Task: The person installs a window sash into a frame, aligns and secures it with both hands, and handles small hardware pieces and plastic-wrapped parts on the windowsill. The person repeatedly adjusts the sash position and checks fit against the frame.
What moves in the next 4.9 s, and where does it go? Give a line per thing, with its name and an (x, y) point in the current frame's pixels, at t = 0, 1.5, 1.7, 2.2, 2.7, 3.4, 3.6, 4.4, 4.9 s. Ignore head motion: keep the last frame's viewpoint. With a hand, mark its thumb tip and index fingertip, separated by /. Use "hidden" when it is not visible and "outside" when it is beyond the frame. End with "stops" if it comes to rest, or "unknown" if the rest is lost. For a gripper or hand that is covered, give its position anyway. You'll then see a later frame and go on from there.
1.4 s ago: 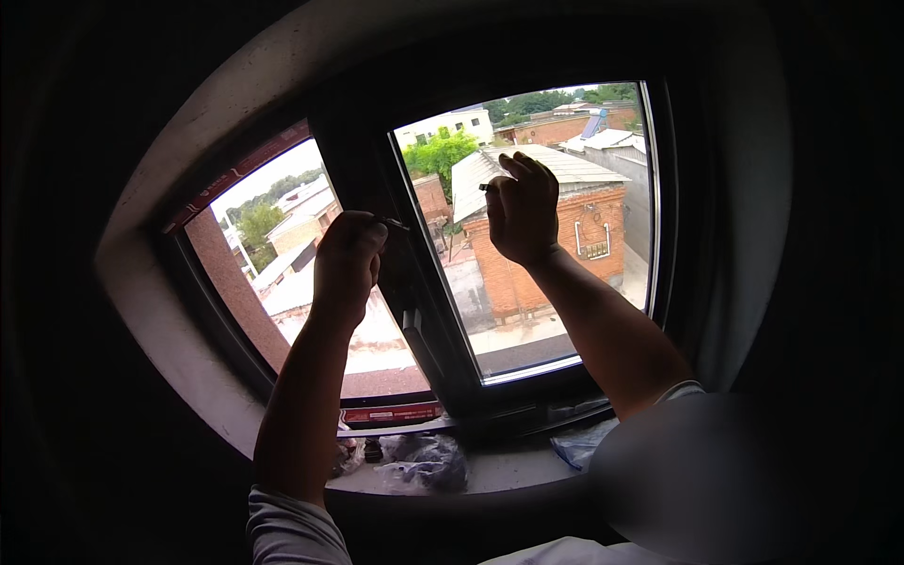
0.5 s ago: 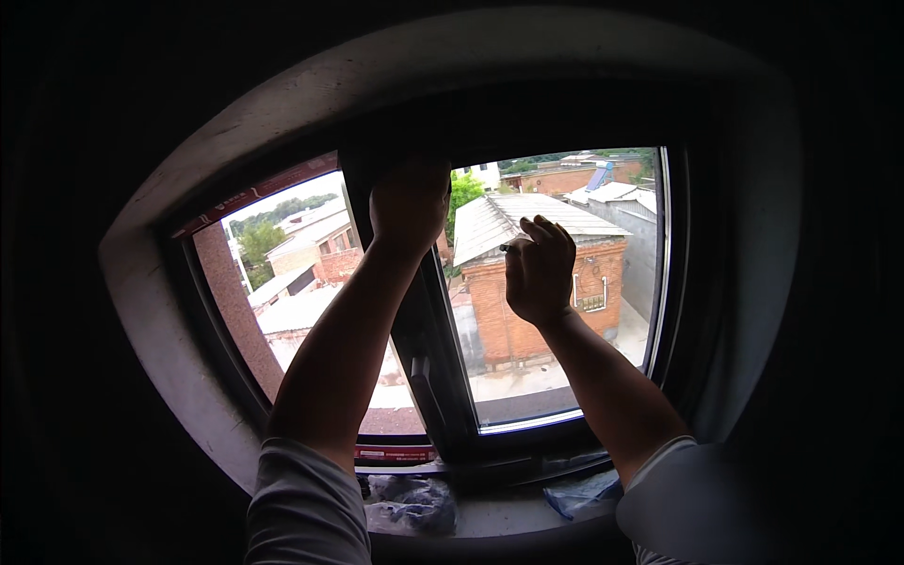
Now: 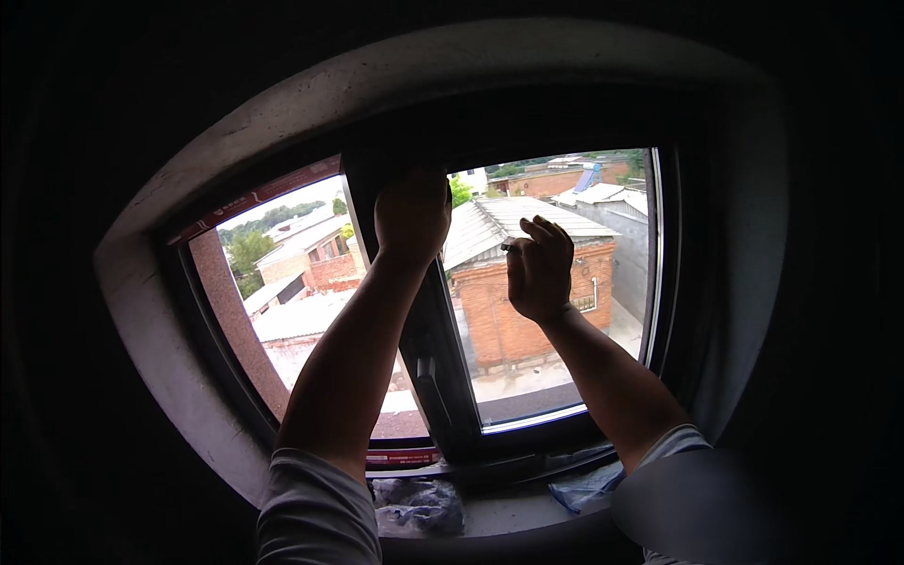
right hand: (512, 253)/(517, 245) (481, 170)/(483, 164) (485, 158)/(485, 159) (475, 173)/(482, 163) (470, 159)/(472, 151) (469, 151)/(470, 155) (466, 149)/(468, 157) (461, 151)/(469, 154) (458, 157)/(464, 161)

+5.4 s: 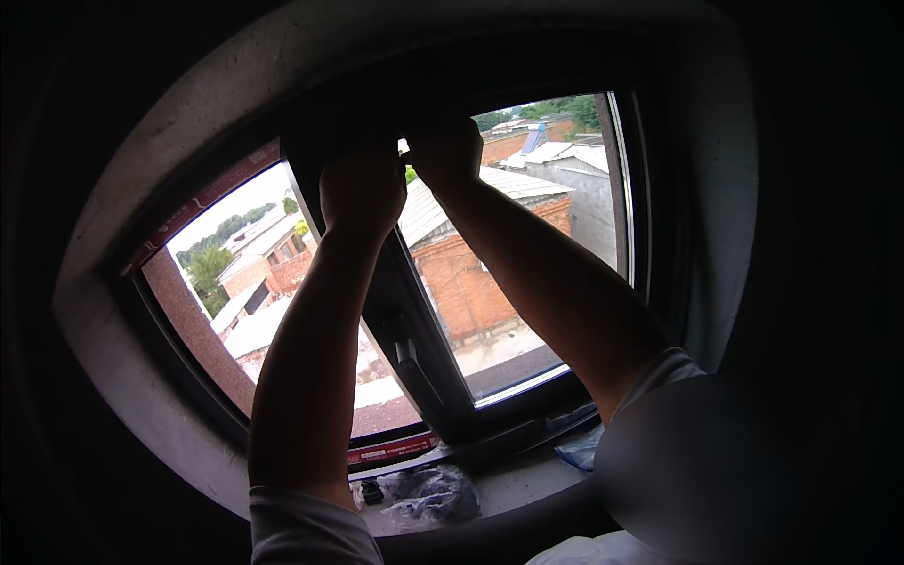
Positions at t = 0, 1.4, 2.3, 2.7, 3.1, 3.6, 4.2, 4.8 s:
left hand: (390, 154)/(381, 145) (384, 152)/(389, 138) (384, 150)/(389, 136) (381, 151)/(389, 130) (388, 154)/(398, 129) (384, 152)/(396, 122) (384, 153)/(391, 139) (383, 153)/(389, 146)
right hand: (407, 116)/(414, 122) (430, 127)/(434, 124) (430, 130)/(432, 121) (426, 129)/(423, 121) (439, 135)/(438, 121) (434, 132)/(431, 117) (408, 140)/(412, 137) (413, 131)/(413, 128)

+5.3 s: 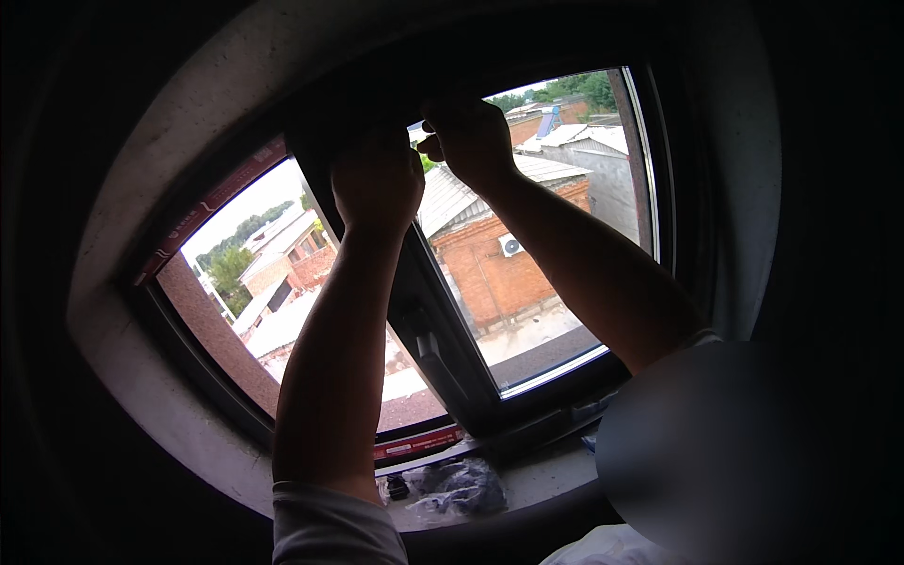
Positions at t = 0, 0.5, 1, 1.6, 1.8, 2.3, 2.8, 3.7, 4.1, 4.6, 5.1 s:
left hand: (392, 139)/(396, 138) (396, 129)/(397, 136) (396, 131)/(397, 130) (400, 139)/(403, 123) (402, 140)/(404, 124) (404, 138)/(407, 136) (397, 106)/(401, 109) (392, 115)/(393, 124) (391, 116)/(384, 122) (400, 103)/(374, 111) (387, 109)/(378, 131)
right hand: (419, 116)/(427, 115) (418, 117)/(423, 116) (413, 132)/(424, 113) (409, 98)/(422, 101) (411, 98)/(425, 98) (420, 88)/(427, 92) (413, 106)/(429, 86) (394, 98)/(420, 82) (396, 102)/(418, 89) (392, 106)/(421, 97) (392, 101)/(415, 93)

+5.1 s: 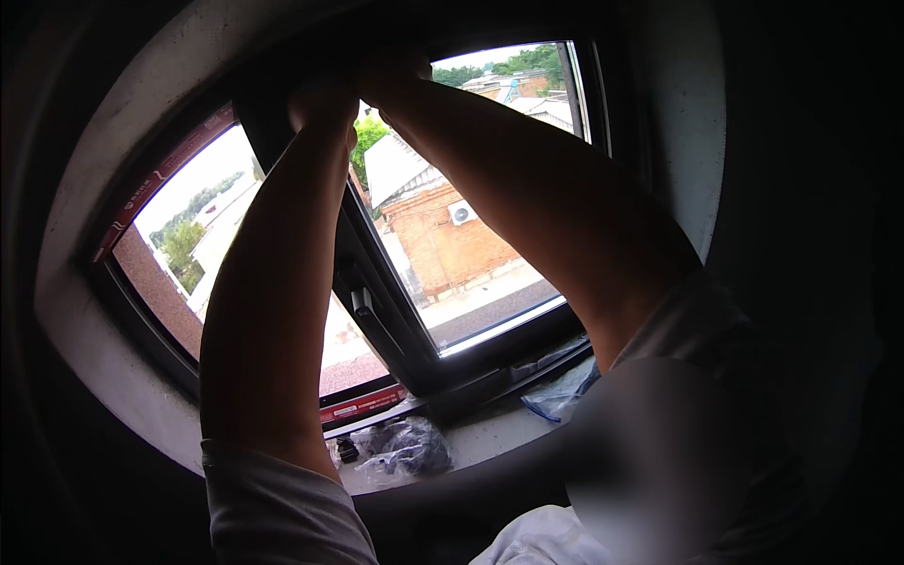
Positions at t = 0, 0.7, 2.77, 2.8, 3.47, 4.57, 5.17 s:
short black glazing bead: (534, 377) (534, 377) (534, 377) (534, 377) (542, 375) (483, 150) (458, 54)
left hand: (345, 71)/(335, 93) (354, 68)/(341, 70) (332, 447)/(327, 444) (334, 446)/(329, 444) (485, 427)/(485, 411) (400, 215)/(384, 196) (402, 73)/(387, 69)
right hand: (350, 63)/(373, 57) (368, 59)/(373, 57) (416, 126)/(408, 123) (424, 124)/(417, 121) (391, 135)/(389, 123) (386, 137)/(397, 118) (493, 42)/(484, 64)

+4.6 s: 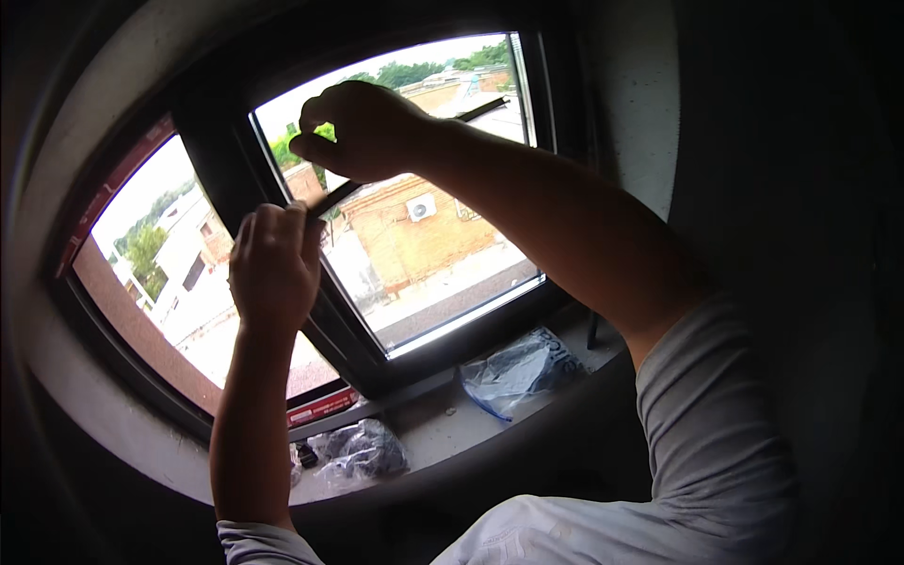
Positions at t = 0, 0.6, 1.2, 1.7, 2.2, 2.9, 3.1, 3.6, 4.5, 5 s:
short black glazing bead: (403, 153) (378, 58) (398, 95) (381, 79) (377, 56) (382, 49) (381, 53) (385, 41) (361, 48) (387, 39)
long dark glazing bead: (593, 191) (593, 191) (593, 191) (593, 191) (593, 191) (593, 191) (593, 191) (593, 191) (542, 163) (549, 160)
left hand: (320, 225)/(303, 207) (322, 79)/(306, 77) (349, 126)/(342, 123) (296, 113)/(280, 99) (272, 96)/(258, 99) (269, 79)/(256, 65) (260, 82)/(244, 73) (260, 94)/(243, 76) (256, 93)/(247, 80) (261, 98)/(252, 79)
right hand: (302, 148)/(315, 126) (415, 40)/(409, 63) (434, 69)/(429, 89) (426, 56)/(422, 72) (423, 25)/(412, 47) (429, 14)/(424, 36) (455, 45)/(453, 64) (593, 200)/(612, 200) (540, 140)/(559, 142) (549, 142)/(567, 150)

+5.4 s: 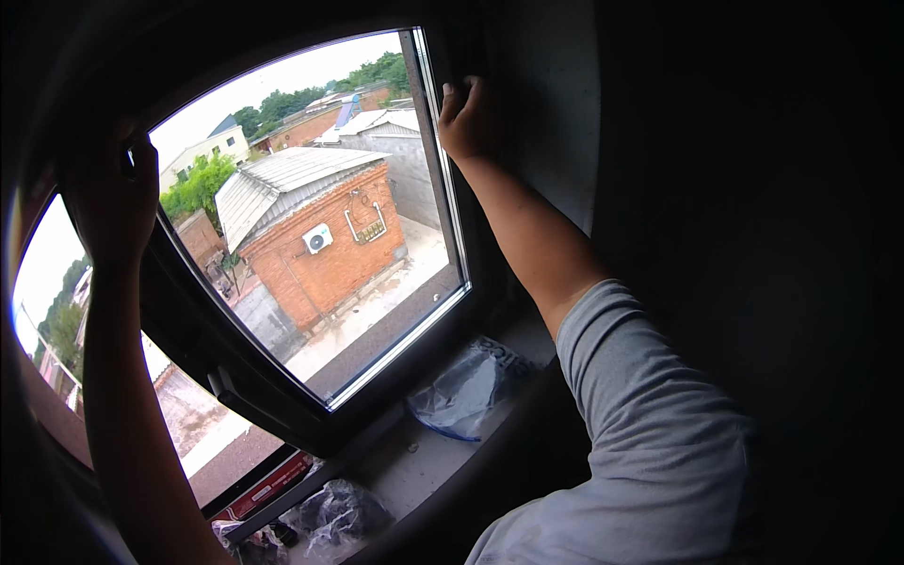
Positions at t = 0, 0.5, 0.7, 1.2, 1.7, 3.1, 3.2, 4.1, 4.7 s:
short black glazing bead: (275, 52) (268, 55) (266, 52) (247, 60) (256, 59) hidden hidden hidden (256, 48)
long dark glazing bead: (323, 472) (323, 472) (323, 472) (323, 472) (323, 472) (323, 472) (316, 474) (362, 439) (286, 212)
long dark glazing bead: (460, 155) (455, 156) (455, 154) (443, 159) (457, 157) (458, 165) stops
clear plastic bag with blue zip: (468, 390) (468, 390) (468, 390) (468, 390) (468, 390) (468, 390) (468, 390) (486, 340) (477, 389)
right hand: (443, 85)/(463, 82) (446, 55)/(467, 53) (437, 21)/(456, 22) (431, 17)/(446, 20) (439, 60)/(472, 48) (376, 451)/(361, 437) (373, 457)/(353, 444) (480, 378)/(468, 362) (354, 360)/(358, 342)

